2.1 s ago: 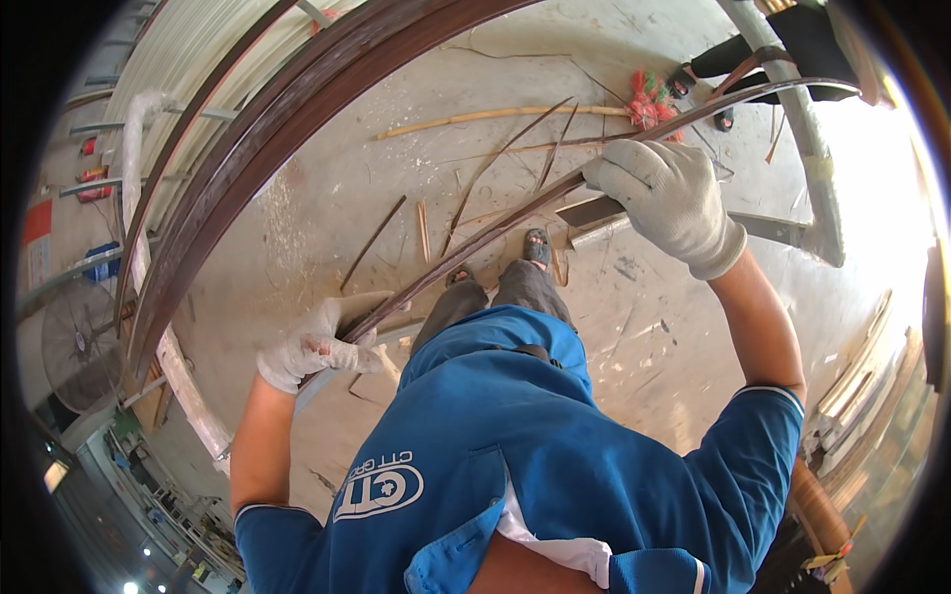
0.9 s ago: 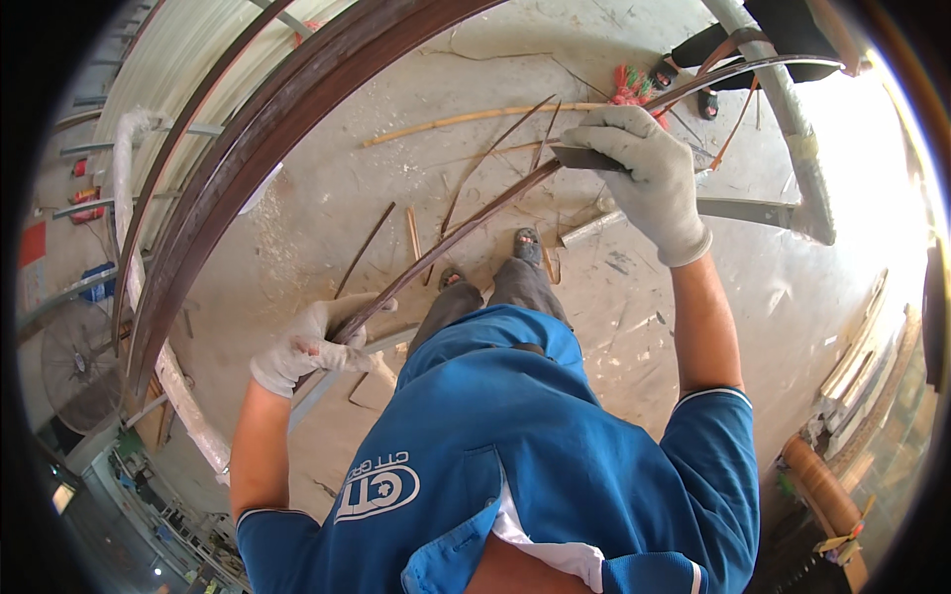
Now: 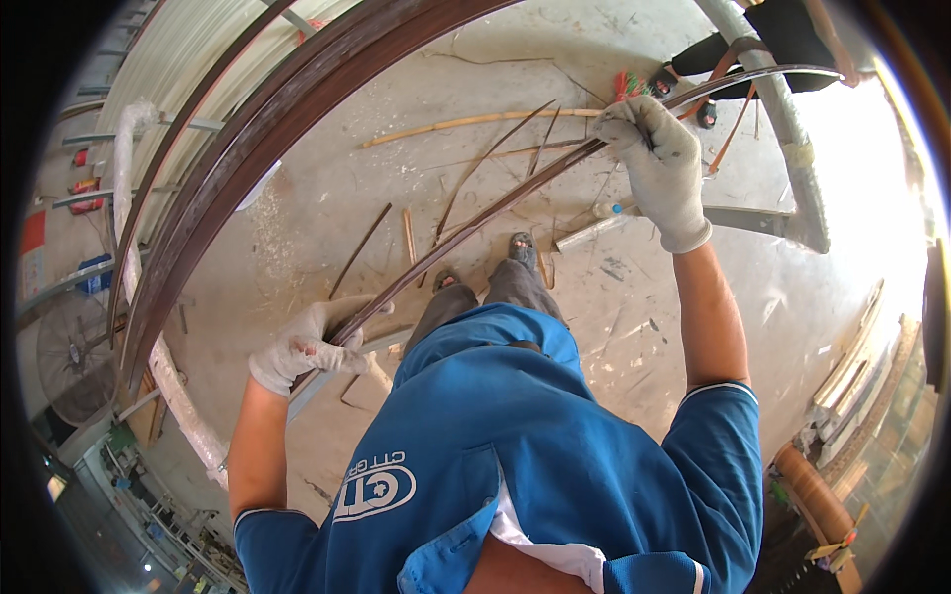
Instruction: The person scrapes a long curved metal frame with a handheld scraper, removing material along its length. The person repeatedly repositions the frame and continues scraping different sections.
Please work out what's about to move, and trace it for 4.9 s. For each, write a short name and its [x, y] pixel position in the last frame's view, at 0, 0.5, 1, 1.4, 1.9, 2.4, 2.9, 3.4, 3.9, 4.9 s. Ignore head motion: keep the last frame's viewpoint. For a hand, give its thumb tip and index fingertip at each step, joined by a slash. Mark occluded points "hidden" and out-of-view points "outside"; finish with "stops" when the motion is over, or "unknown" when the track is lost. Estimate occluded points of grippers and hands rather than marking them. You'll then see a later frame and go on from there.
long brown metal frame strip: [490, 212] [507, 200] [501, 203] [500, 203] [510, 195] [524, 188] [520, 183] [532, 189] [488, 223] [423, 263]
flat dark scraper blade: [643, 131] [798, 75] [696, 173] [674, 163] [672, 103] [688, 90] [784, 127] [709, 122] [682, 129] [519, 329]
left hand: [369, 375]/[386, 310] [371, 372]/[384, 311] [367, 371]/[382, 309] [368, 370]/[383, 305] [371, 373]/[383, 310] [363, 373]/[382, 309] [362, 361]/[380, 300] [361, 362]/[382, 302] [359, 350]/[391, 298] [381, 363]/[400, 299]
right hand: [605, 124]/[606, 124] [772, 58]/[762, 55] [666, 170]/[652, 158] [642, 152]/[630, 129] [640, 104]/[638, 100] [652, 98]/[647, 96] [747, 117]/[732, 120] [678, 131]/[672, 102] [674, 139]/[658, 118] [504, 318]/[495, 305]

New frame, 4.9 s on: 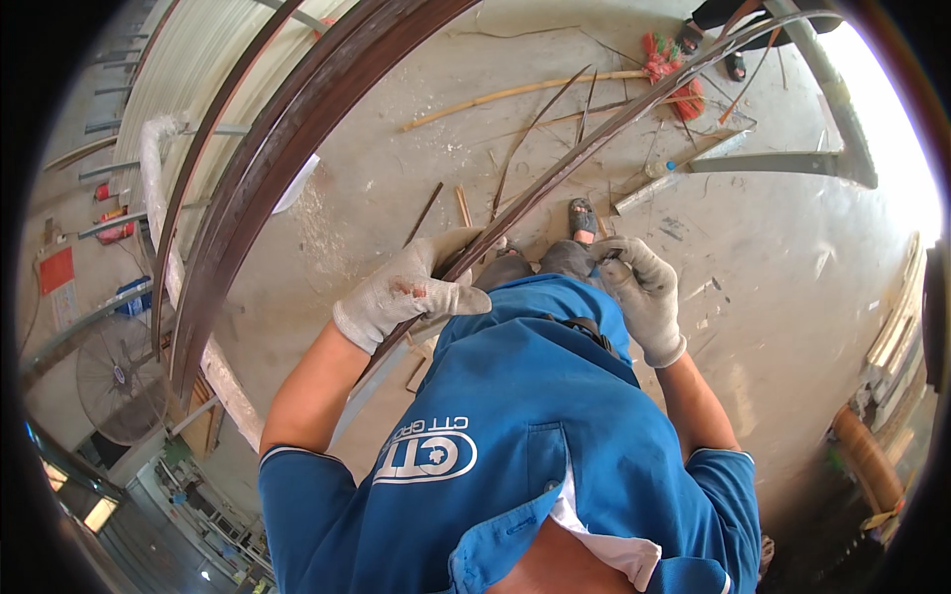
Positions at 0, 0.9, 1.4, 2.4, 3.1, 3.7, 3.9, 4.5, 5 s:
long brown metal frame strip: [528, 200] [559, 181] [572, 188] [572, 175] [535, 213] [569, 185] [570, 183] [570, 190] [569, 193]
flat dark scraper blade: [627, 267] [657, 157] [690, 159] [708, 144] [596, 222] [707, 120] [693, 132] [688, 156] [692, 149]
left hand: [494, 311]/[498, 246] [500, 307]/[492, 246] [515, 316]/[503, 254] [484, 278]/[505, 258] [482, 246]/[516, 254] [487, 259]/[513, 260] stops
right hand: [611, 258]/[599, 245] [631, 129]/[623, 140] [660, 143]/[647, 139] [703, 127]/[691, 71] [594, 247]/[581, 215] [695, 107]/[690, 96] [683, 123]/[681, 103] [671, 136]/[670, 132] [666, 128]/[654, 134]

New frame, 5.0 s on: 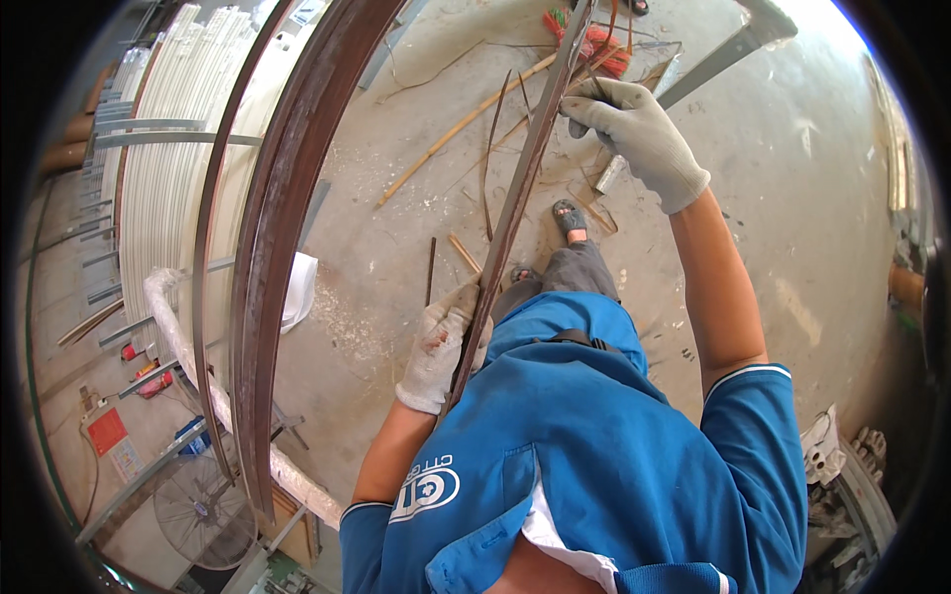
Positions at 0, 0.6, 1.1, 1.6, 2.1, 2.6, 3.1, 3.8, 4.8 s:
long brown metal frame strip: [516, 200] [526, 203] [539, 228] [534, 231] [538, 230] [535, 229] [525, 232] [493, 275] [433, 380]
flat dark scraper blade: [597, 101] [599, 88] [622, 85] [652, 110] [622, 79] [642, 88] [682, 205] [594, 231] [538, 290]
left hand: [472, 286]/[497, 280] [479, 290]/[496, 274] [503, 290]/[517, 268] [486, 327]/[498, 271] [495, 305]/[506, 272] [482, 312]/[492, 268] [492, 281]/[514, 280] [478, 277]/[495, 270] [386, 437]/[410, 430]
right hand: [561, 97]/[559, 108] [572, 104]/[578, 110] [588, 98]/[594, 106] [611, 123]/[608, 123] [589, 97]/[591, 102] [600, 100]/[593, 100] [646, 245]/[641, 250] [574, 247]/[561, 229] [514, 310]/[497, 293]

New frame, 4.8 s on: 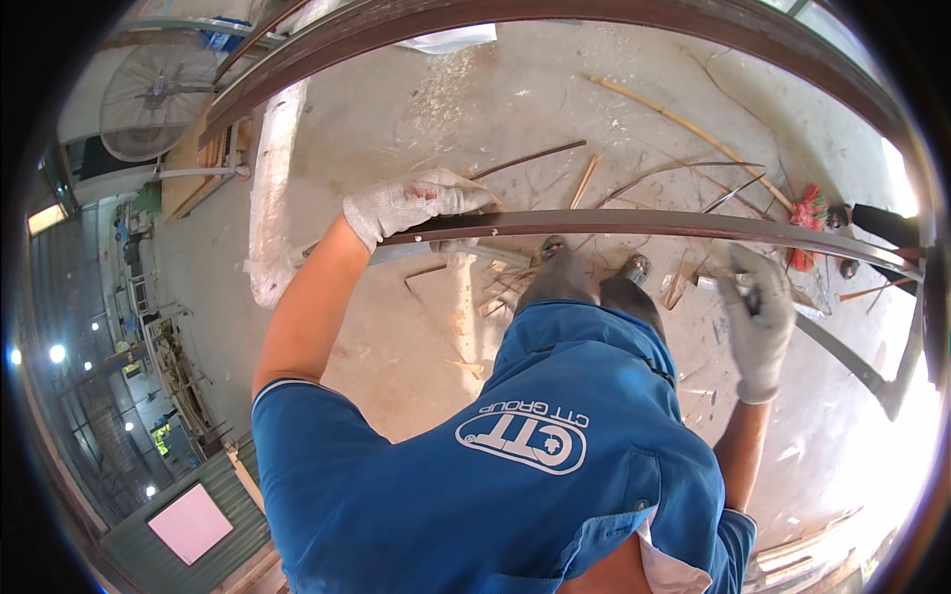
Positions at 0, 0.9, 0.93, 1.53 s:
long brown metal frame strip: [594, 221] [461, 200] stops
flat dark scraper blade: [752, 298] [456, 255] stops
left hand: [489, 196]/[494, 217] [455, 184]/[486, 197] [454, 183]/[486, 194] [462, 174]/[488, 193]
right hand: [718, 281]/[730, 260] [471, 240]/[448, 207] [473, 235]/[447, 204] [460, 232]/[443, 195]

